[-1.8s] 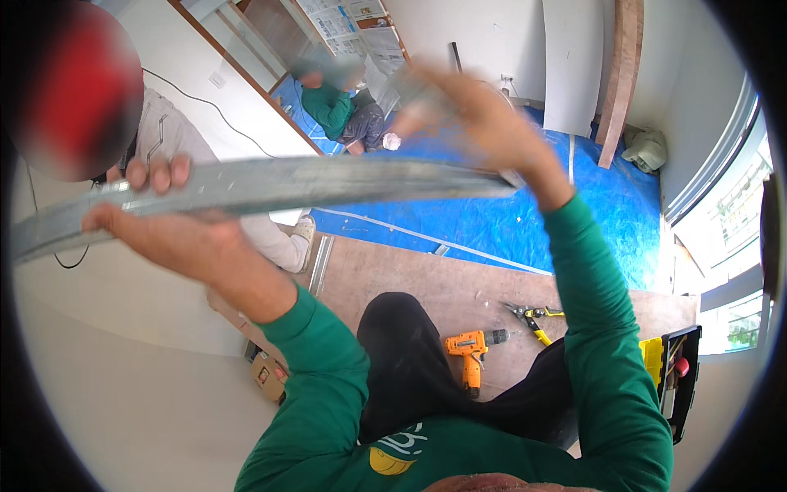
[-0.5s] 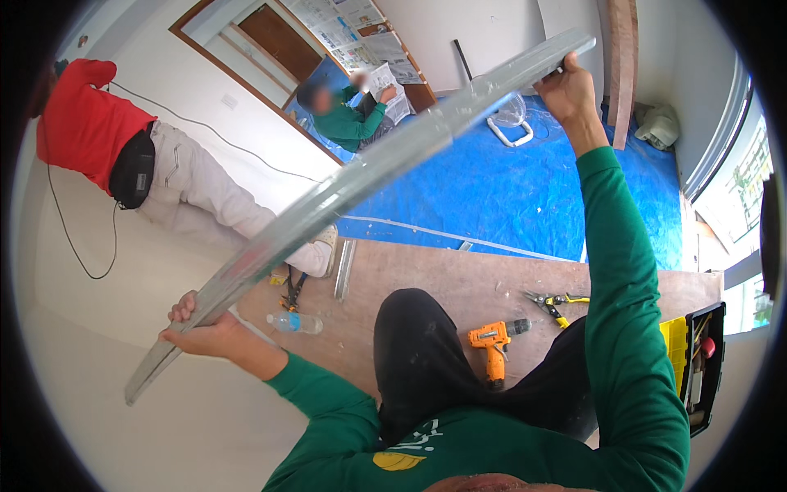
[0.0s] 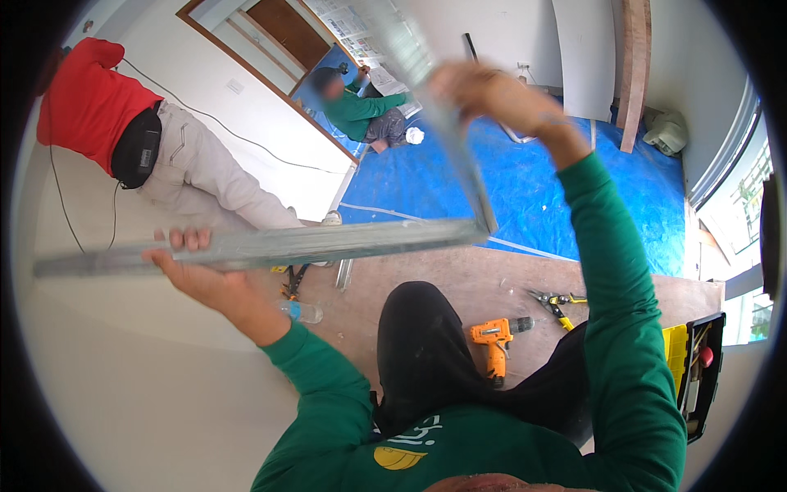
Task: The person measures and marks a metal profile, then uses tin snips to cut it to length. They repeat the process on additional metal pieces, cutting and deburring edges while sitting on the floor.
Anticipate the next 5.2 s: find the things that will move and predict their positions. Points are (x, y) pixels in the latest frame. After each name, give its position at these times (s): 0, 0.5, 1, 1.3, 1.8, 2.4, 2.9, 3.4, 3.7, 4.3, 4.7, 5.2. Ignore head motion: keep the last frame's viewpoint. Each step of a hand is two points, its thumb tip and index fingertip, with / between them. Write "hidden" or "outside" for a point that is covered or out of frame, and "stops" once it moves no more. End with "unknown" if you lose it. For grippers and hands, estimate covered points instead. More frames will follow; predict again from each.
long metal profile: (338, 241) (280, 219) (358, 204) (345, 226) (287, 224) (289, 223) (364, 200) (343, 162) (294, 218) (300, 222) (329, 173) (317, 175)
left hand: (146, 261)/(169, 243) (152, 247)/(177, 220) (175, 265)/(195, 243) (146, 264)/(169, 242) (164, 242)/(193, 216) (163, 256)/(188, 235) (168, 279)/(190, 266) (162, 296)/(180, 280) (142, 260)/(169, 236) (143, 262)/(171, 247) (153, 289)/(174, 277) (140, 290)/(158, 275)
right hand: (450, 83)/(428, 88) (397, 165)/(391, 154) (512, 36)/(489, 30) (484, 61)/(463, 57) (392, 194)/(379, 173) (406, 159)/(399, 145) (507, 27)/(484, 27) (565, 13)/(544, 1) (435, 155)/(423, 148) (434, 141)/(428, 138) outside outside

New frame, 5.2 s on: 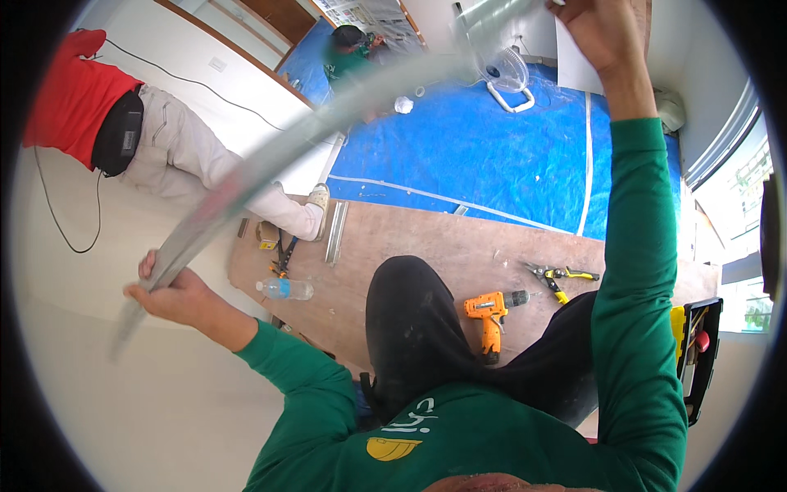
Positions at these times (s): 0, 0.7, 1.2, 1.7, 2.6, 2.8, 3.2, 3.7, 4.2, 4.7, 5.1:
long metal profile: (289, 145) (296, 202) (319, 145) (336, 191) (314, 158) (345, 216) (327, 181) (306, 206) (259, 210) (257, 327) (337, 302)
short metal profile: hidden hidden hidden hidden hidden hidden hidden hidden (507, 42) (501, 50) (471, 107)
left hand: (122, 285)/(139, 267) (113, 248)/(142, 232) (149, 313)/(168, 299) (139, 292)/(162, 280) (173, 313)/(187, 305) (169, 293)/(188, 282) (163, 304)/(173, 291) (148, 292)/(165, 278) (177, 324)/(190, 314) (212, 360)/(214, 356) (328, 328)/(317, 327)
right hand: outside (424, 166)/(415, 149) outside (477, 1)/(450, 7) outside (416, 92)/(401, 87) outside/(495, 2) (483, 15)/(463, 0) (531, 23)/(516, 24) (501, 38)/(493, 47) (462, 117)/(469, 121)

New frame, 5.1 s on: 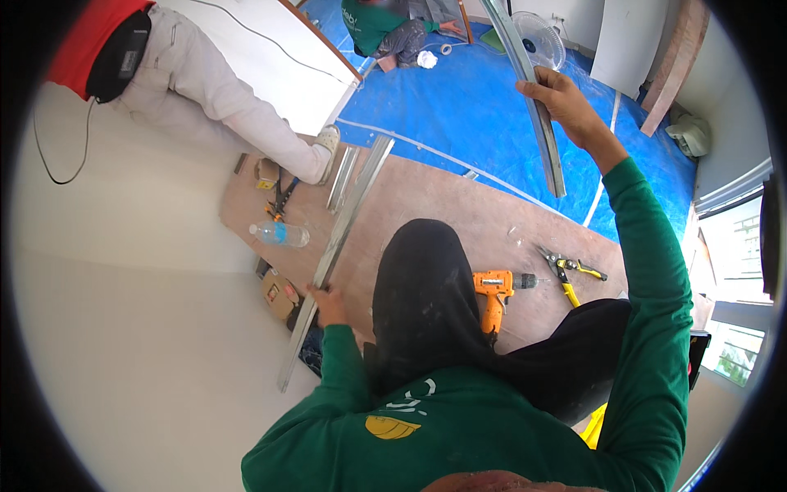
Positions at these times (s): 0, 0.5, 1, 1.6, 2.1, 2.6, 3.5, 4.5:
long metal profile: (332, 252) (394, 228) (466, 163) stops
short metal profile: (529, 76) (543, 130) (497, 102) (580, 135) (598, 152) (596, 157) (601, 167) (602, 180)
yellow-handled tin snips: (562, 267) (562, 267) (562, 267) (571, 270) (612, 222) (607, 224) (609, 235) (608, 244)
left hand: (320, 279)/(309, 277) (379, 249)/(388, 256) (517, 42)/(495, 30) (581, 160)/(576, 116) (605, 166)/(586, 144) (607, 173)/(583, 155) (612, 182)/(587, 161) (611, 196)/(587, 180)
right hand: (518, 84)/(521, 90) (530, 130)/(536, 134) (528, 171)/(531, 140) (572, 295)/(586, 273) (598, 264)/(608, 229) (591, 263)/(609, 225) (595, 269)/(612, 233) (593, 277)/(605, 245)

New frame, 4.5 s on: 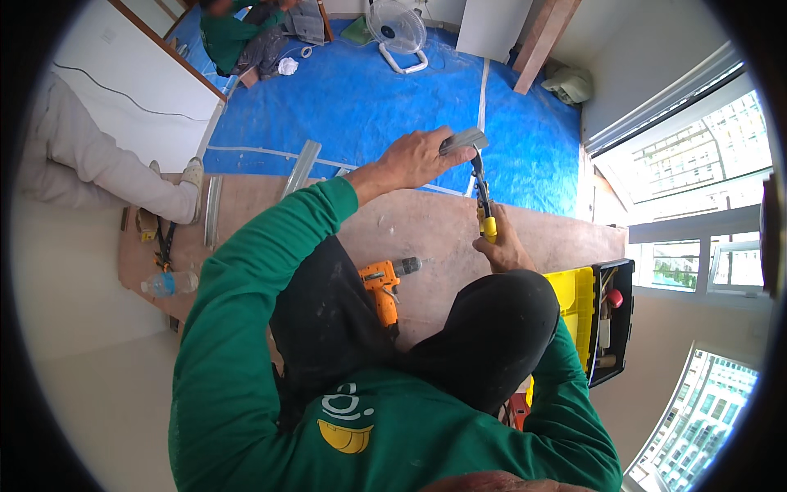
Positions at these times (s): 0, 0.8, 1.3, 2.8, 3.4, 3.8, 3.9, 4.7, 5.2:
short metal profile: (460, 143) (457, 133) (460, 134) outside outside outside outside (372, 24) (402, 68)
yellow-handled tin snips: (484, 203) (484, 191) (487, 187) (397, 153) (405, 161) (416, 168) (421, 167) (432, 189) (419, 202)
left hand: (471, 156)/(445, 147) (471, 162)/(443, 136) (461, 177)/(452, 130) outside outside outside outside (402, 13)/(402, 13) (434, 85)/(432, 60)
right hand: (477, 240)/(483, 205) (480, 228)/(483, 210) (481, 223)/(486, 219) (434, 228)/(416, 177) (433, 228)/(425, 185) (441, 230)/(436, 196) (441, 232)/(444, 208) (467, 234)/(462, 186) (466, 245)/(454, 187)

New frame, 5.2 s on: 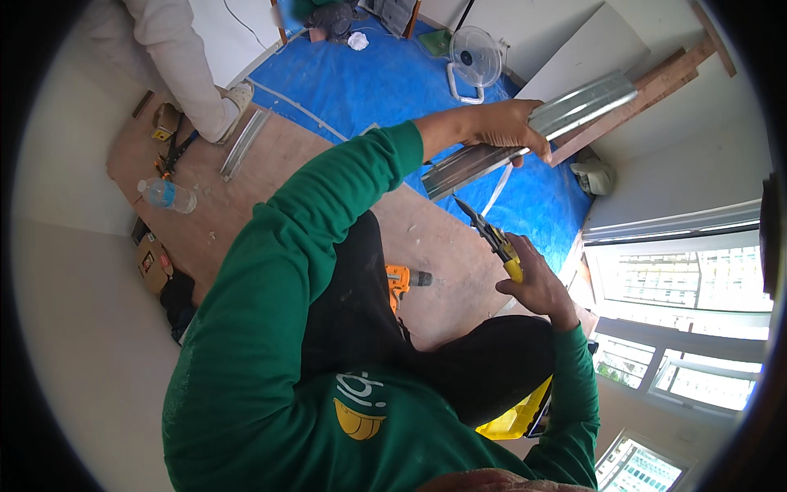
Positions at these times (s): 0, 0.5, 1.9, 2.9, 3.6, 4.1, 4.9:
short metal profile: (531, 129) (534, 128) (530, 129) (541, 150) (533, 151) (483, 63) (447, 47)
yellow-handled tin snips: (494, 239) (497, 237) (498, 236) (500, 245) (502, 246) (513, 226) (514, 219)
left hand: (556, 161)/(549, 134) (558, 158)/(551, 135) (560, 151)/(552, 136) (569, 179)/(562, 152) (551, 174)/(547, 145) (524, 66)/(491, 39) (488, 28)/(436, 23)
right hand: (499, 286)/(507, 235) (500, 283)/(508, 232) (496, 281)/(506, 224) (505, 281)/(507, 235) (507, 283)/(512, 262) (498, 264)/(507, 242) (497, 255)/(505, 238)

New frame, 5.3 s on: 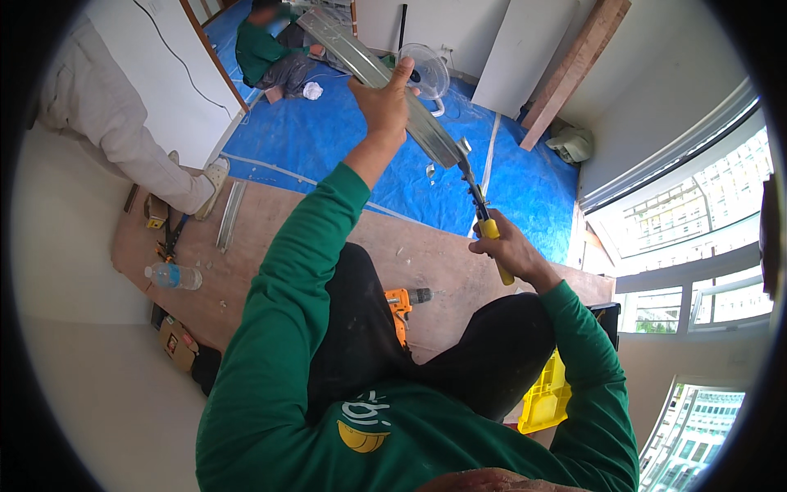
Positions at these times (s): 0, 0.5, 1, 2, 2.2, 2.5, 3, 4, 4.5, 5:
short metal profile: (384, 84) (384, 85) (385, 85) (383, 86) (383, 86) (392, 90) (386, 89) (450, 115) (518, 133) (443, 110)
yellow-handled tin snips: (482, 212) (482, 209) (481, 210) (483, 210) (484, 209) (488, 208) (484, 220) (512, 184) (508, 217) (526, 185)
left hand: (413, 58)/(374, 66) (412, 59)/(375, 68) (412, 59)/(375, 69) (411, 60)/(374, 69) (410, 59)/(375, 69) (412, 61)/(378, 66) (401, 60)/(364, 59) (479, 101)/(450, 94) (537, 158)/(510, 124) (445, 78)/(440, 88)
right hand: (473, 245)/(479, 230) (474, 245)/(481, 231) (472, 243)/(479, 228) (475, 243)/(482, 229) (476, 243)/(485, 230) (482, 244)/(489, 234) (480, 252)/(486, 238) (488, 213)/(495, 199) (485, 229)/(494, 217) (502, 206)/(499, 192)

